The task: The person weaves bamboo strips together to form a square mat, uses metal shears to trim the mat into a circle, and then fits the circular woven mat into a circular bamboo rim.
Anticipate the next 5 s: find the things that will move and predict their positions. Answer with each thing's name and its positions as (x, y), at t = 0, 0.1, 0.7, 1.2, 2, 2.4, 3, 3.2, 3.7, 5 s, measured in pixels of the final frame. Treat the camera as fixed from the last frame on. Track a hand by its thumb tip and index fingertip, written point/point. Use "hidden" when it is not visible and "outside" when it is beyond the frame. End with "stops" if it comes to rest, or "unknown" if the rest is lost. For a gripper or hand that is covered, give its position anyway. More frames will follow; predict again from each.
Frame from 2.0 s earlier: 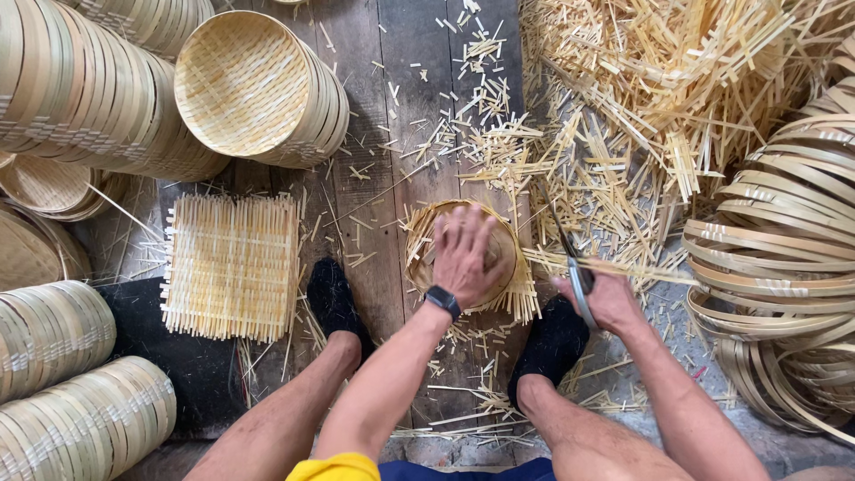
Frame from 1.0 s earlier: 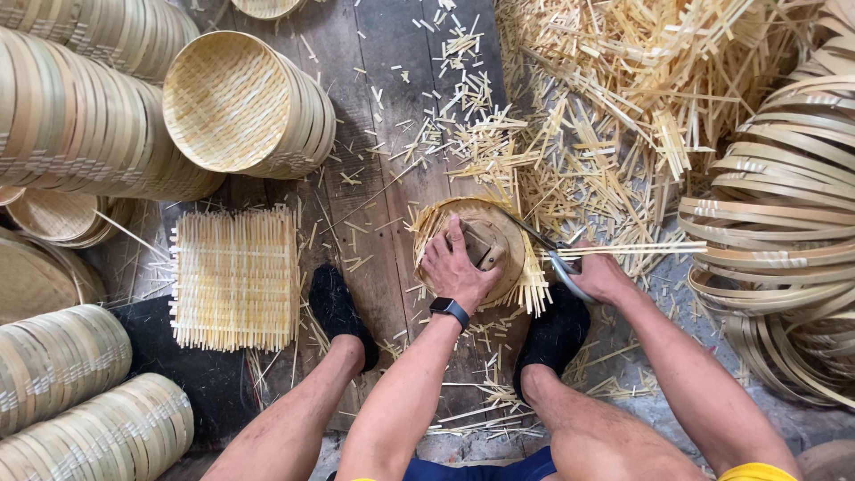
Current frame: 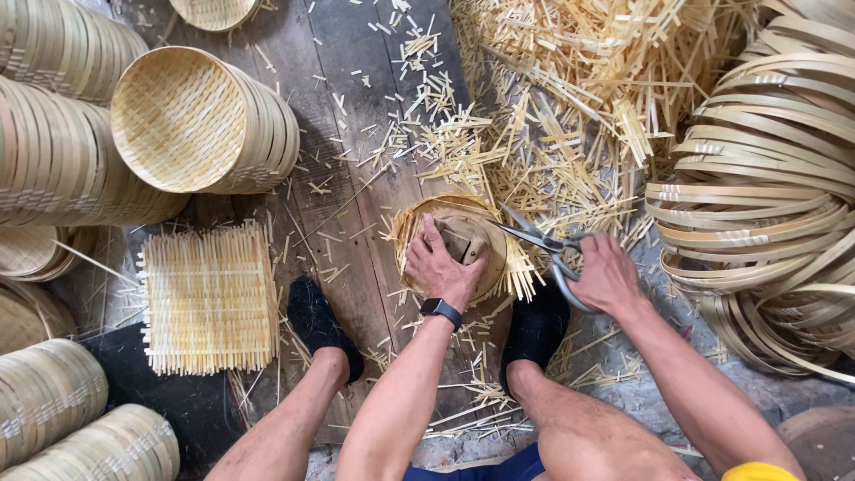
metal shears: (553, 247) (531, 236) (522, 220) (524, 217) (513, 210) (510, 209) (517, 220) (515, 216) (512, 215) (515, 222)
long woven bamboo offcut: hidden hidden hidden hidden hidden hidden hidden hidden (473, 225) (511, 226)
left hand: (484, 254)/(425, 214) (485, 252)/(425, 214) (480, 263)/(434, 212) (478, 274)/(440, 213) (477, 286)/(459, 219) (483, 245)/(431, 216) (478, 273)/(463, 220) (481, 277)/(470, 223) (482, 254)/(422, 223) (454, 275)/(455, 224)
right hand: (551, 266)/(583, 244) (534, 257)/(566, 242) (541, 223)/(561, 220) (552, 214)/(568, 217) (537, 212)/(551, 211) (529, 218)/(546, 207) (557, 219)/(564, 219) (530, 232)/(561, 213) (538, 209)/(551, 209) (553, 215)/(561, 225)

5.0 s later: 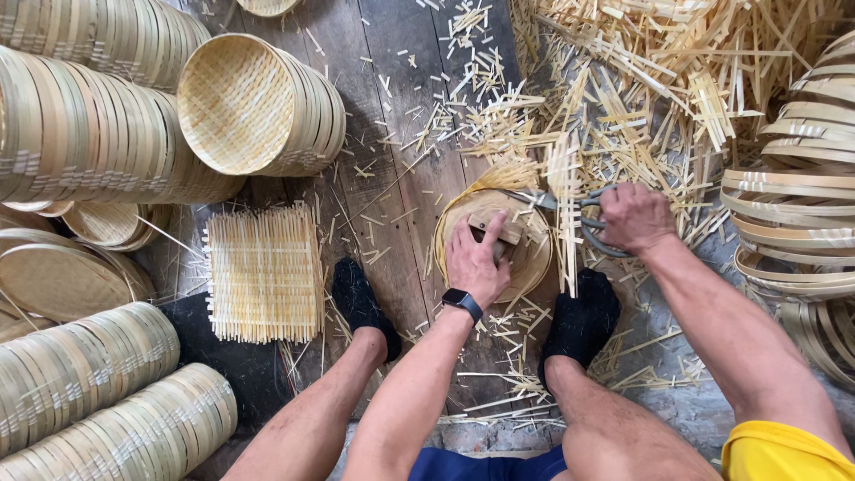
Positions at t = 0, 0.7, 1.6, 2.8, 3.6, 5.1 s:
metal shears: (568, 207) (552, 209) (613, 174) (636, 187) stops
round wooden mold with handle: (497, 242) (493, 247) (494, 254) (500, 261) (509, 236) (524, 238)
round woven bamboo tray: (494, 244) (492, 249) (493, 255) (502, 258) (512, 238) (489, 232)
long woven bamboo offcut: (564, 211) (543, 217) (550, 133) (712, 146) stops
left hand: (497, 261)/(501, 208) (528, 260)/(513, 228) (523, 293)/(524, 257) (464, 187)/(462, 194) (459, 265)/(471, 271) (460, 244)/(460, 215)
right hand: (614, 200)/(623, 211) (570, 213)/(595, 196) (626, 200)/(640, 197) (547, 238)/(557, 240) (554, 256)/(552, 267) (539, 249)/(537, 231)

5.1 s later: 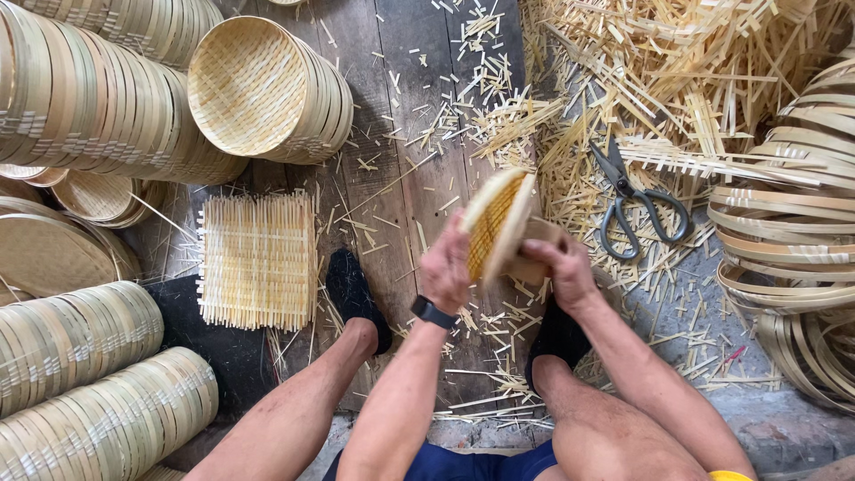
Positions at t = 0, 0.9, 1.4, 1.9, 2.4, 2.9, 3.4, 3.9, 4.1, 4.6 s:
round wooden mold with handle: (518, 238) (526, 269) (478, 265) stops
round woven bamboo tray: (486, 227) (380, 261) (425, 309) (458, 294) (480, 245) (465, 211) (260, 88) stops
left hand: (458, 237)/(459, 210) (378, 219)/(394, 210) (432, 239)/(450, 243) (418, 230)/(429, 222) (433, 204)/(427, 190) (496, 274)/(501, 249) (292, 152)/(299, 136) (285, 150)/(294, 135) (286, 149)/(284, 128) (314, 289)/(270, 279)
right hand: (533, 248)/(531, 232) (588, 246)/(566, 240) (513, 240)/(523, 200) (570, 211)/(571, 206) (560, 282)/(563, 270) (542, 298)/(545, 293) stops

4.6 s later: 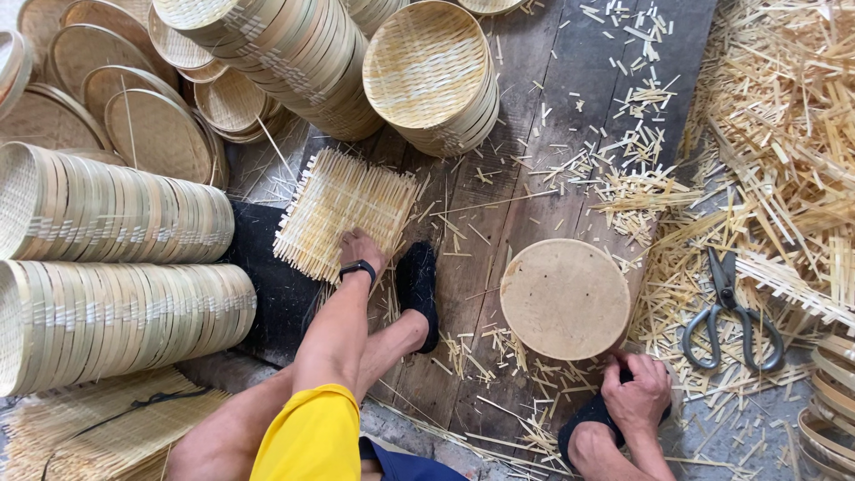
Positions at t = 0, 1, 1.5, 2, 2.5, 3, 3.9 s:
square woven bamboo mat: (346, 216) (585, 308) (576, 289) (581, 277) (583, 276) (580, 270) (586, 258)
left hand: (387, 254)/(353, 228) (535, 362)/(567, 341) (517, 272)/(511, 265) (519, 267)/(510, 262) (519, 264)/(511, 261) (547, 317)/(584, 257) (557, 320)/(597, 269)
right hand: (612, 359)/(615, 354) (644, 322)/(640, 315) (631, 303)/(639, 299) (634, 289)/(643, 287) (636, 287)/(646, 288) (629, 284)/(647, 287) outside

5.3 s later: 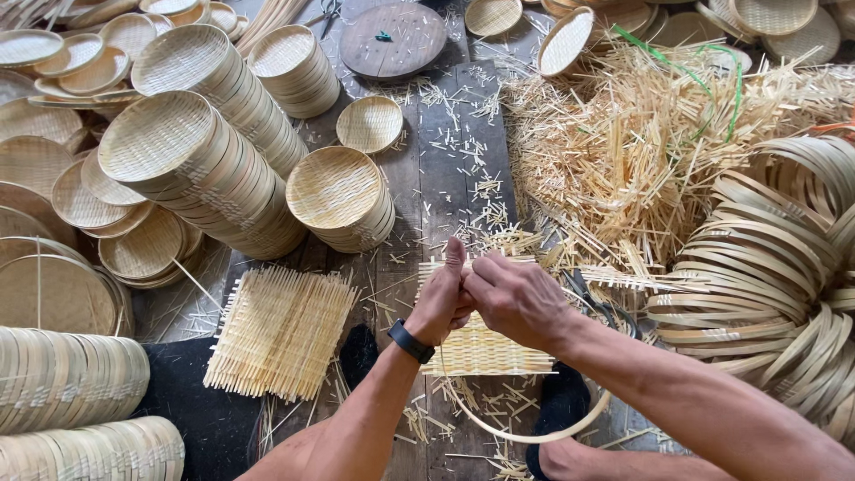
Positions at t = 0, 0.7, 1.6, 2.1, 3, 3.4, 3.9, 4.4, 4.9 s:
thin bamboo rim hoop: (524, 361) (477, 280) (471, 317) (458, 265) (478, 309) (479, 306) (478, 305) (475, 308) (477, 298)
left hand: (446, 244)/(452, 293) (397, 240)/(415, 254) (431, 258)/(423, 276) (385, 257)/(395, 276) (431, 310)/(428, 301) (430, 305)/(427, 301) (431, 306)/(425, 301) (426, 307)/(421, 305) (448, 275)/(439, 262)
right hand: (473, 286)/(482, 288) (546, 233)/(524, 248) (515, 268)/(509, 296) (527, 264)/(524, 292) (521, 301)/(523, 286) (523, 299)/(526, 294) (523, 297)/(526, 294) (519, 300)/(524, 297) (476, 323)/(483, 279)

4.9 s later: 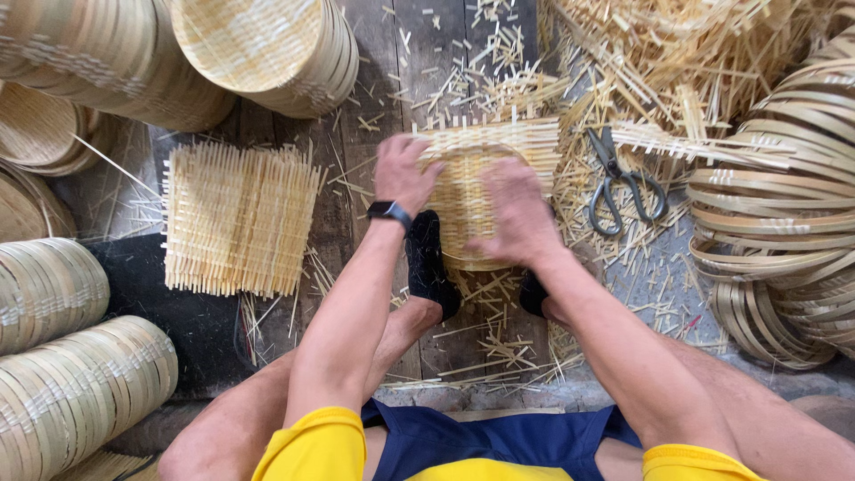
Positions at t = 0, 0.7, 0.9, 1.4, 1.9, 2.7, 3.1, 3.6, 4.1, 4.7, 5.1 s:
metal shears: (616, 175) (616, 175) (616, 175) (616, 175) (616, 175) (616, 175) (616, 175) (616, 175) (610, 194) (602, 199) (612, 231)
round wooden mold with handle: hidden hidden hidden hidden hidden hidden hidden hidden (477, 222) (488, 200) (490, 210)
square woven bamboo mat: (481, 194) (488, 203) (487, 205) (476, 224) (472, 220) (474, 228) (473, 225) (467, 210) (464, 218) (469, 209) (474, 221)
thin bamboo rim hoop: (478, 203) (487, 206) (486, 205) (477, 211) (474, 208) (475, 214) (474, 216) (472, 213) (477, 228) (488, 204) (490, 214)
long woven bamboo offcut: (688, 147) (688, 147) (688, 147) (688, 147) (688, 147) (688, 147) (688, 147) (688, 147) (688, 147) (668, 168) hidden
left hand: (439, 168)/(427, 149) (475, 149)/(475, 136) (474, 146)/(473, 137) (472, 146)/(469, 148) (471, 143)/(461, 160) (409, 174)/(406, 191) (418, 174)/(420, 201) (479, 187)/(450, 153) (450, 272)/(463, 255) (513, 225)/(475, 167) (513, 232)/(491, 167)
right hand: (475, 240)/(486, 180) (458, 256)/(451, 212) (457, 247)/(450, 211) (483, 149)/(480, 140) (501, 147)/(504, 169) (419, 162)/(441, 155) (415, 163)/(453, 172) (635, 173)/(655, 165) (613, 245)/(625, 233) (609, 251)/(624, 234) (600, 260)/(616, 260)

